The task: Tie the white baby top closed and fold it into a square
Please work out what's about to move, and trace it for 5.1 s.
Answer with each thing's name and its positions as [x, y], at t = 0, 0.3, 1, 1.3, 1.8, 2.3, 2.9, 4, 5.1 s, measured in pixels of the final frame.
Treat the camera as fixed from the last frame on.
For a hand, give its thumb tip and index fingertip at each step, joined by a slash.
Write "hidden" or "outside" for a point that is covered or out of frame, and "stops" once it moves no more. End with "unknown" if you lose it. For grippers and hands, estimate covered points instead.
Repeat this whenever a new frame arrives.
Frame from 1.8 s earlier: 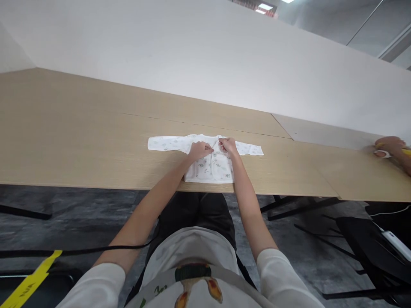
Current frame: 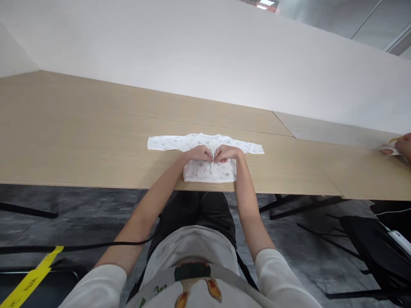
left hand: [212, 162]/[212, 162] [212, 161]/[211, 163] [210, 163]/[212, 160] [211, 161]/[212, 161] [211, 161]/[212, 161] [204, 139]/[207, 136] [209, 143]/[212, 142] [210, 141]/[211, 137] [208, 142]/[211, 139]
right hand: [215, 164]/[216, 164] [215, 164]/[218, 163] [212, 161]/[217, 162] [213, 161]/[215, 162] [215, 162]/[217, 161] [210, 138]/[214, 142] [215, 144]/[213, 143] [208, 141]/[212, 143] unknown

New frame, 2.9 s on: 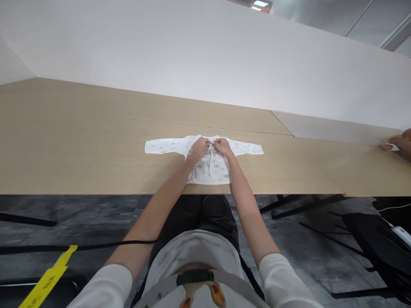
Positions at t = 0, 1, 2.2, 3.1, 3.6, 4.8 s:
left hand: [208, 145]/[211, 144] [209, 143]/[210, 139] [207, 144]/[210, 140] [207, 150]/[212, 151] [211, 151]/[213, 151] [206, 154]/[209, 150]

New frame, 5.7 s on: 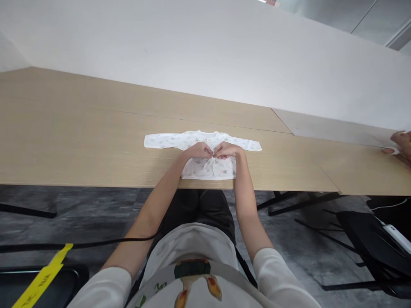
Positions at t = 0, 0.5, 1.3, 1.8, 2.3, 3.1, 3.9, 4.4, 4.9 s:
left hand: [209, 157]/[212, 158] [209, 156]/[211, 158] [212, 156]/[213, 152] [206, 155]/[209, 151] [170, 137]/[167, 134] [154, 152]/[158, 151] [147, 156]/[145, 152] [148, 160]/[142, 148] [182, 148]/[177, 138]
right hand: [214, 158]/[218, 159] [215, 157]/[217, 159] [212, 159]/[215, 159] [209, 160]/[216, 159] [245, 141]/[244, 138] [267, 158]/[262, 159] [258, 152]/[257, 146] [208, 159]/[205, 154] [169, 239]/[162, 245]

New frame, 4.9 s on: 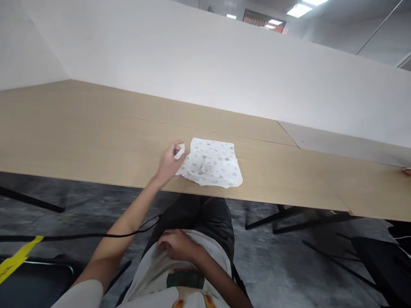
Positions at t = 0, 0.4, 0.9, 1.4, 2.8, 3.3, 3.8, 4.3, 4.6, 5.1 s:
white patterned baby top: [213, 163] [214, 160] [214, 163] [215, 163] [209, 160] [208, 159] stops
left hand: [186, 153]/[183, 144] [223, 169]/[229, 163] [182, 177]/[190, 175] [193, 174]/[196, 170] [190, 150]/[189, 151] [185, 147]/[185, 147] [188, 148]/[188, 149] [183, 147]/[185, 147] stops
right hand: [166, 245]/[158, 251] [170, 245]/[162, 249] [240, 198]/[233, 194] [243, 182]/[237, 179] [233, 157]/[232, 154] [234, 153]/[234, 154] [231, 152]/[231, 152] [237, 152]/[235, 153] [241, 153]/[238, 153] [242, 154]/[238, 147]

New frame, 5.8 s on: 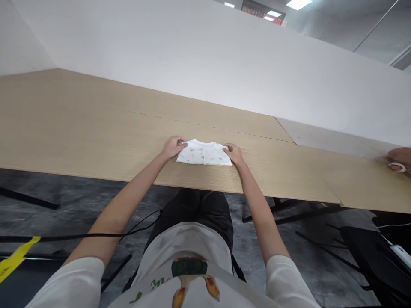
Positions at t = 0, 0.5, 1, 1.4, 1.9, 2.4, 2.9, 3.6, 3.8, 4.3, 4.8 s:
white patterned baby top: [204, 153] [216, 121] [208, 161] stops
left hand: [187, 144]/[186, 143] [188, 95]/[182, 92] unknown
right hand: [224, 148]/[223, 147] [267, 106]/[266, 107] [232, 142]/[234, 143] [251, 156]/[249, 152] [215, 142]/[212, 142] [210, 145]/[209, 146] [212, 143]/[208, 145] unknown

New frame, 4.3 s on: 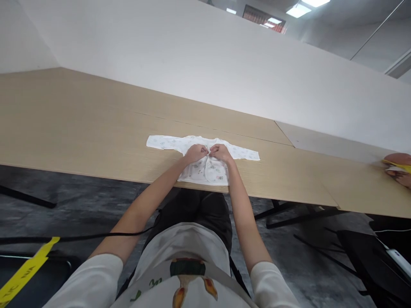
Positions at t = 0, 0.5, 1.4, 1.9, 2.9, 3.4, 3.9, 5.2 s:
left hand: [207, 153]/[207, 155] [209, 150]/[209, 152] [212, 149]/[211, 152] [208, 150]/[205, 155] [207, 163]/[208, 164] [206, 165]/[208, 163] [207, 161]/[207, 156] [208, 144]/[210, 143]
right hand: [211, 156]/[211, 151] [211, 153]/[211, 147] [211, 149]/[212, 143] [213, 151]/[214, 149] [209, 166]/[212, 166] [206, 163]/[211, 165] [213, 153]/[219, 156] [214, 147]/[212, 141]

